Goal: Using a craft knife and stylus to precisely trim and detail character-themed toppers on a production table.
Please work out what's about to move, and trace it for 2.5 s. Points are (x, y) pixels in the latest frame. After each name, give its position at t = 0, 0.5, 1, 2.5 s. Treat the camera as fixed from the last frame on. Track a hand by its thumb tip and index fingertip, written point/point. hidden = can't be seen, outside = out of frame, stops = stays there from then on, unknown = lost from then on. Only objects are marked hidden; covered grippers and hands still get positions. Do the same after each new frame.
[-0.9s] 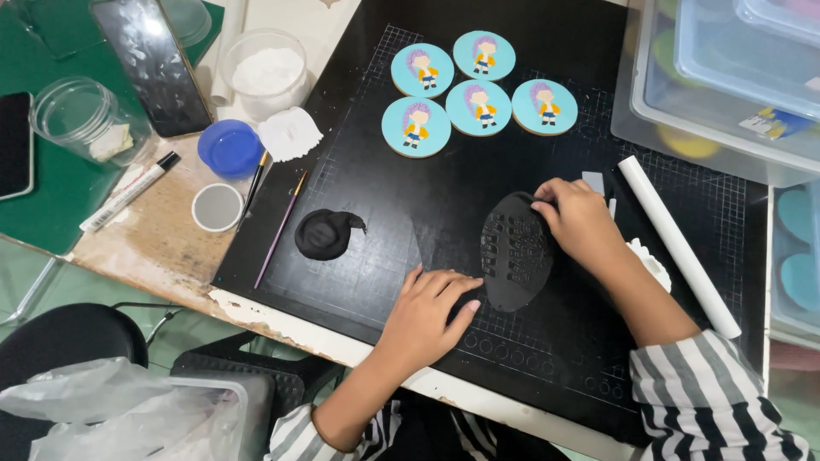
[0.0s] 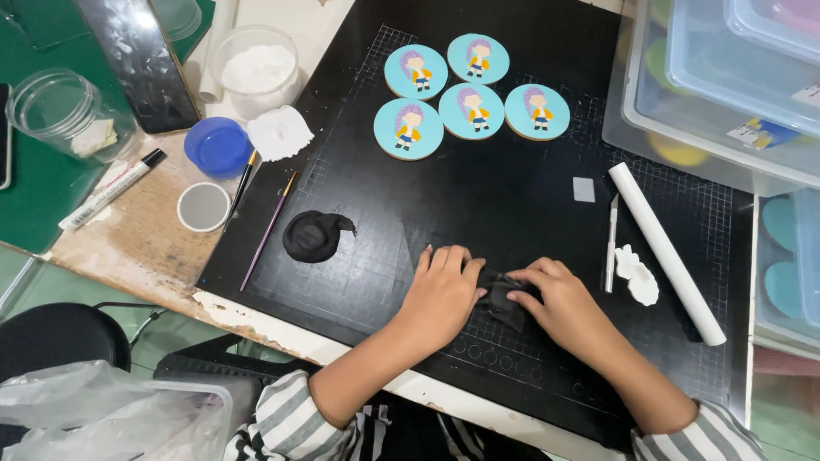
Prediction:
black fondant sheet with cut-outs: (504, 297) (497, 302) hidden (475, 317)
round black fondant lump: (314, 236) (314, 236) (314, 236) (476, 317)
left hand: (482, 291)/(480, 262) (477, 285)/(512, 265) (490, 295)/(511, 283) (448, 295)/(480, 286)
right hand: (511, 299)/(508, 275) (520, 315)/(512, 300) (526, 281)/(479, 272) (512, 339)/(489, 307)

